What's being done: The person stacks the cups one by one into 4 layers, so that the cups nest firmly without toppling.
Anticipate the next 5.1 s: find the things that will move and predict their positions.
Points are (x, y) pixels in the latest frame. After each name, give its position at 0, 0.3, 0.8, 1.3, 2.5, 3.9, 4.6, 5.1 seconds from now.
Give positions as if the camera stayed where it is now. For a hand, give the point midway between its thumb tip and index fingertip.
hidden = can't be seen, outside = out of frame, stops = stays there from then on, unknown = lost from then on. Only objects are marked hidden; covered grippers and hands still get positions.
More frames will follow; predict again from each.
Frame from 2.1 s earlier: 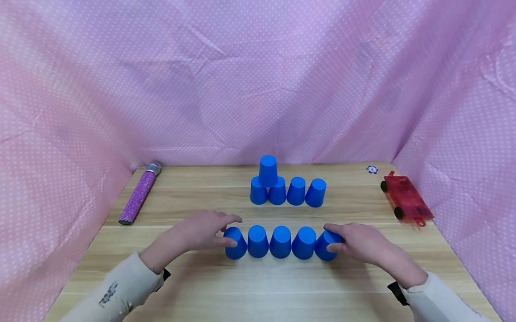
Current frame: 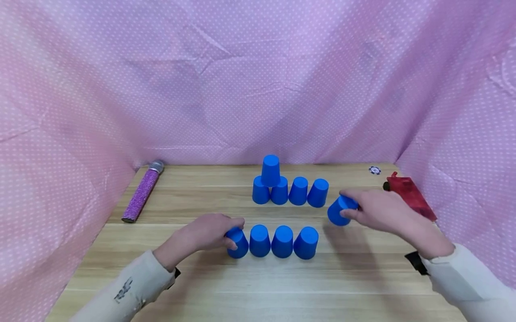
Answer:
blue plastic cup: (341, 210) (332, 189) (316, 175) stops
blue plastic cup: (237, 243) (238, 244) (237, 243) (237, 243) (237, 243) (237, 243) (235, 230) (263, 178)
left hand: (237, 242) (237, 243) (236, 243) (236, 243) (235, 244) (237, 244) (232, 229) (259, 176)
right hand: (341, 207) (331, 182) (315, 166) (310, 163) (316, 158) (303, 242) stops

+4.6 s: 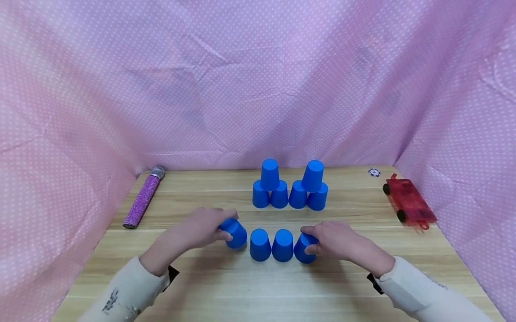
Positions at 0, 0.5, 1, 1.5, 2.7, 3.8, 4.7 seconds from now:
blue plastic cup: (234, 233) (261, 182) (288, 169) (294, 172) stops
left hand: (231, 232) (257, 179) (291, 162) (299, 164) (298, 168) (295, 174) (263, 237)

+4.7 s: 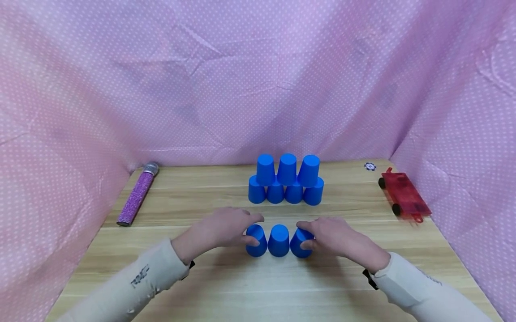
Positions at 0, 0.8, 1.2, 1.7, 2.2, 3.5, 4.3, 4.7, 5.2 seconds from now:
blue plastic cup: (302, 242) (301, 243) (302, 243) (302, 243) (302, 242) (308, 209) (305, 150) (300, 143) (300, 144)
right hand: (299, 240) (299, 240) (299, 241) (299, 240) (299, 239) (307, 203) (302, 139) (298, 130) (297, 131)

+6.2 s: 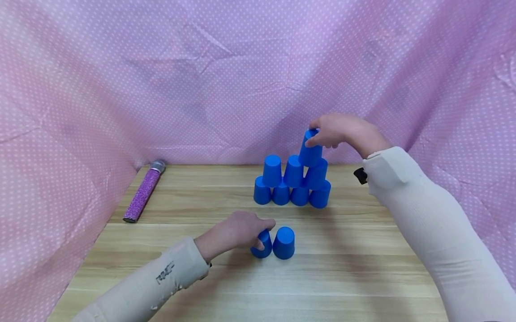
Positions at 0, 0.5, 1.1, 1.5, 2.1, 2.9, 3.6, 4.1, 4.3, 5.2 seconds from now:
blue plastic cup: (261, 244) (262, 243) (262, 244) (261, 244) (262, 243) (262, 244) (256, 219) (266, 158) (271, 148) (284, 147)
left hand: (265, 244) (266, 243) (266, 244) (266, 244) (266, 244) (264, 245) (259, 216) (269, 150) (276, 139) (290, 134)
right hand: (307, 135) (309, 133) (302, 185) (285, 236) (280, 243) stops

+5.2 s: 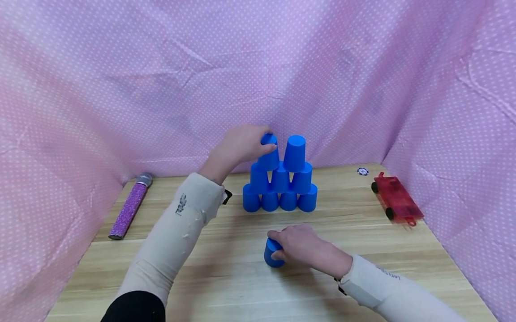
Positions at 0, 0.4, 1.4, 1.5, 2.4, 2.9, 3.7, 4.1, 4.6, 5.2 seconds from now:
blue plastic cup: (274, 252) (274, 252) (273, 251) (274, 251) (273, 250) (273, 250) (273, 250) (275, 251) (285, 222) (296, 167)
left hand: (272, 141) (273, 141) (269, 133) (260, 128) (243, 199) (249, 200) stops
right hand: (268, 251) (268, 251) (268, 250) (268, 250) (270, 252) (269, 251) (269, 252) (270, 250) (283, 217) (294, 157)

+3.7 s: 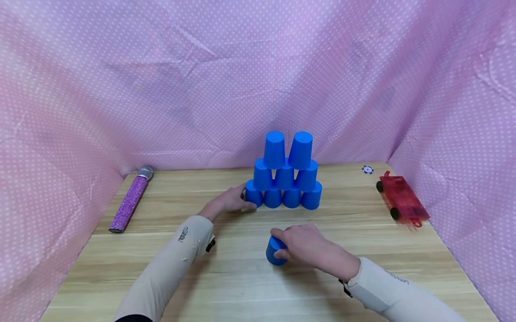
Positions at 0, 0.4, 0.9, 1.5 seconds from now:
blue plastic cup: (277, 250) (279, 251) (291, 222) (305, 166)
right hand: (272, 251) (274, 249) (289, 217) (303, 155)

